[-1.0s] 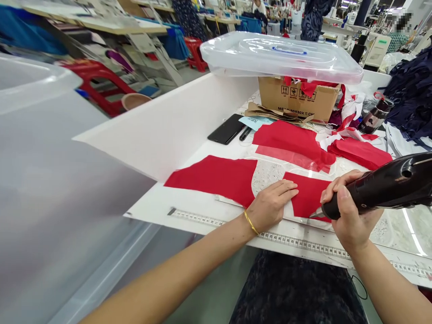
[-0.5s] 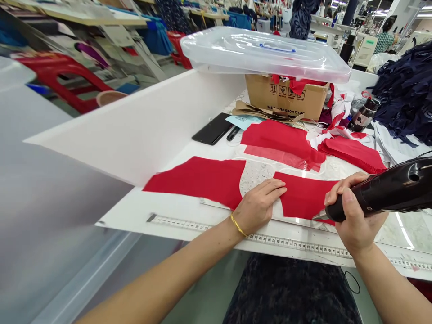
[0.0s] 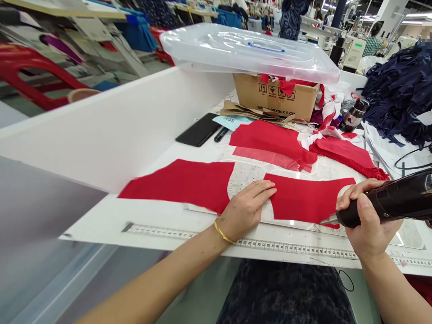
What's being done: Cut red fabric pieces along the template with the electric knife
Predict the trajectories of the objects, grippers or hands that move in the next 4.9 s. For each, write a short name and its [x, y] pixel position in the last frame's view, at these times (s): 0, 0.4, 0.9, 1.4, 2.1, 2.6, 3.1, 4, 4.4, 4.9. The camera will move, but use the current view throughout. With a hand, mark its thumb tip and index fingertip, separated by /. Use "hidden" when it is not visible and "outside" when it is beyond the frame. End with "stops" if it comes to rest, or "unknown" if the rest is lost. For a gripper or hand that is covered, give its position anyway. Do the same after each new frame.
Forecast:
black electric knife: [388, 202] [367, 171] [328, 148] [296, 129] [299, 146] [304, 165] [320, 154] [333, 136] [341, 140] [365, 145]
red fabric panel: [307, 199] [303, 201] [293, 201] [290, 200] [283, 200] [283, 198] [291, 200] [300, 197] [302, 199] [304, 199]
left hand: [260, 195]/[278, 192] [254, 200]/[275, 195] [251, 207]/[274, 199] [261, 212]/[274, 206] [249, 198]/[266, 194] [247, 197]/[266, 186] [269, 207]/[278, 206] [285, 192]/[286, 194] stops
right hand: [354, 192]/[365, 186] [335, 167]/[347, 159] unknown

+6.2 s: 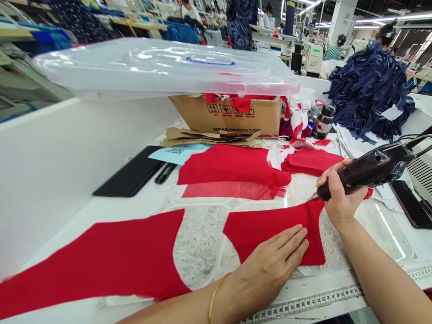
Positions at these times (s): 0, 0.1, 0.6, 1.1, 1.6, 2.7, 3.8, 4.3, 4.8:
black electric knife: [365, 171] [371, 169] [380, 164] [376, 159] [378, 151] [400, 189] stops
red fabric panel: [278, 229] [278, 229] [277, 230] [283, 226] [290, 243] outside [126, 261] [97, 268] [97, 268]
red fabric panel: [311, 161] [311, 161] [311, 161] [311, 161] [311, 161] [311, 161] [311, 161] [324, 168] [322, 168]
left hand: [287, 256]/[306, 243] [286, 255]/[307, 243] [287, 254]/[307, 242] [283, 246]/[297, 238] [249, 227]/[244, 234] outside outside/[79, 264] [286, 173]/[289, 171] [296, 163]/[296, 162]
right hand: [330, 169]/[340, 166] [336, 168]/[347, 163] [345, 162]/[356, 162] [349, 158]/[359, 156] [350, 158]/[366, 162] [262, 225]/[258, 226] [282, 234]/[278, 237] [291, 226]/[284, 227] [285, 236]/[285, 236]

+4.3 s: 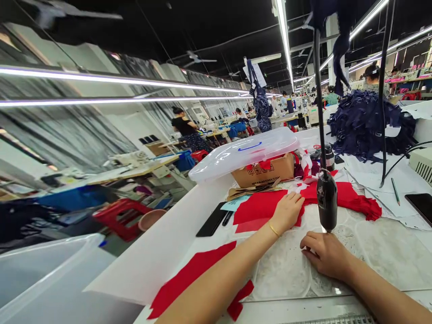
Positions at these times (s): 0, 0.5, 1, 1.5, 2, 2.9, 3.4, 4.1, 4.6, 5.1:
red fabric panel: [337, 193] [340, 193] [319, 209] [305, 251] [302, 253] [302, 250] [296, 249] [291, 258] [299, 252] [302, 251]
sheer red mesh piece: [257, 216] [257, 216] [257, 216] [257, 216] [257, 216] [257, 216] [257, 216] [274, 233] [295, 249] [300, 249]
left hand: [299, 205]/[302, 202] [308, 195]/[308, 193] [315, 232]/[310, 237] [278, 275]/[282, 283] [286, 300]/[287, 262] [293, 295]/[295, 261] [302, 292]/[302, 258] [283, 231]/[280, 227] [261, 257]/[272, 260] [268, 262]/[277, 269]
right hand: [306, 250]/[301, 251] [301, 257]/[301, 258] [307, 250]/[305, 257] [338, 252]/[330, 257] [351, 237]/[348, 237] [376, 271]/[366, 272] [303, 241]/[301, 241] [299, 241]/[312, 247] [344, 255]/[356, 263] [356, 256]/[362, 261]

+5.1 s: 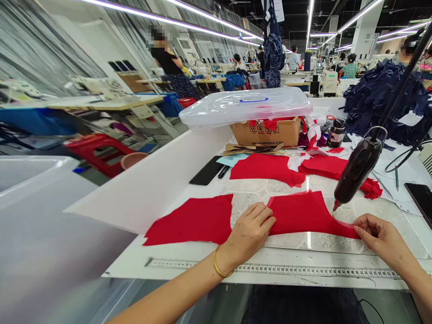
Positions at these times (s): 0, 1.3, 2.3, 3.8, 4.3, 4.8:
black electric knife: [356, 171] [356, 171] [421, 190] hidden hidden [349, 154]
red fabric panel: [300, 213] [305, 213] [293, 214] stops
sheer red mesh piece: [300, 212] [304, 212] [293, 213] stops
left hand: [266, 217]/[273, 224] [266, 224]/[285, 216] [344, 278]/[349, 239] [322, 239]/[320, 211] [323, 240]/[320, 212] [328, 251]/[324, 220]
right hand: [352, 226]/[353, 231] [364, 221]/[363, 223] [377, 191]/[388, 188] unknown

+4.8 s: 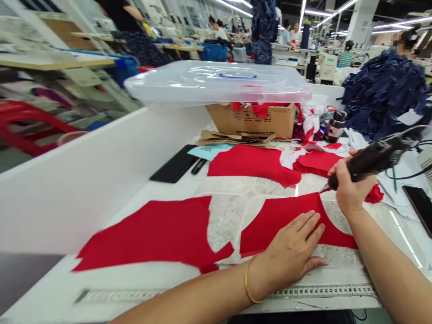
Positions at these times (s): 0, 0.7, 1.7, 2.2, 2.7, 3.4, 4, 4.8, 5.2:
black electric knife: [371, 160] [331, 186] [286, 191] [291, 206] [303, 200] [306, 160] [306, 166] [302, 178] [298, 181]
red fabric panel: [287, 219] [279, 226] [304, 226] [313, 235] [318, 236] [284, 218] [282, 218] [284, 223] [286, 227]
sheer red mesh piece: [287, 218] [279, 225] [304, 225] [312, 234] [317, 235] [284, 217] [282, 218] [284, 223] [286, 226]
left hand: [330, 267]/[324, 228] [291, 312]/[287, 252] [295, 305]/[286, 252] [299, 319]/[291, 254] [297, 315]/[292, 250] [295, 274]/[294, 228] [294, 272]/[293, 229] [295, 273]/[294, 235] [295, 269]/[295, 233]
right hand: [337, 159]/[349, 157] [280, 196]/[296, 184] [222, 208]/[240, 193] [221, 231]/[234, 211] [236, 217]/[248, 199] [265, 166]/[279, 159] [260, 170]/[272, 164] [249, 186]/[259, 173] [241, 194]/[251, 183]

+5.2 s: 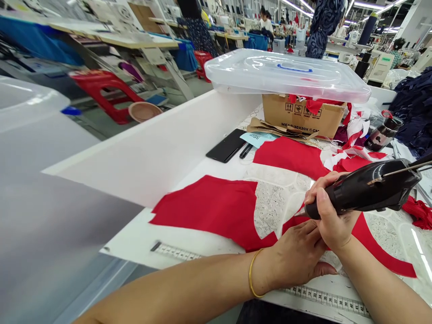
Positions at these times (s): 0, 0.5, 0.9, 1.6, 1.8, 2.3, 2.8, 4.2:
black electric knife: [363, 188] [396, 173] [394, 173] [416, 179] [412, 179] [429, 180] outside [387, 236]
red fabric panel: [327, 229] [336, 225] [337, 225] [342, 225] [341, 226] [345, 226] [344, 226] [322, 221]
sheer red mesh piece: [327, 229] [336, 224] [337, 224] [342, 224] [341, 225] [345, 225] [344, 225] [322, 220]
left hand: [340, 277]/[335, 238] [338, 269]/[330, 229] [336, 259]/[327, 223] [333, 259]/[328, 224] [332, 258]/[328, 225] [330, 245]/[327, 219] [320, 232]/[328, 216] [319, 216]/[325, 208]
right hand: [314, 190]/[325, 182] [354, 170]/[366, 162] [357, 168]/[366, 163] [380, 171]/[390, 166] [374, 171]/[384, 169] [390, 172]/[401, 168] [401, 173]/[411, 169] [330, 228]/[346, 208]

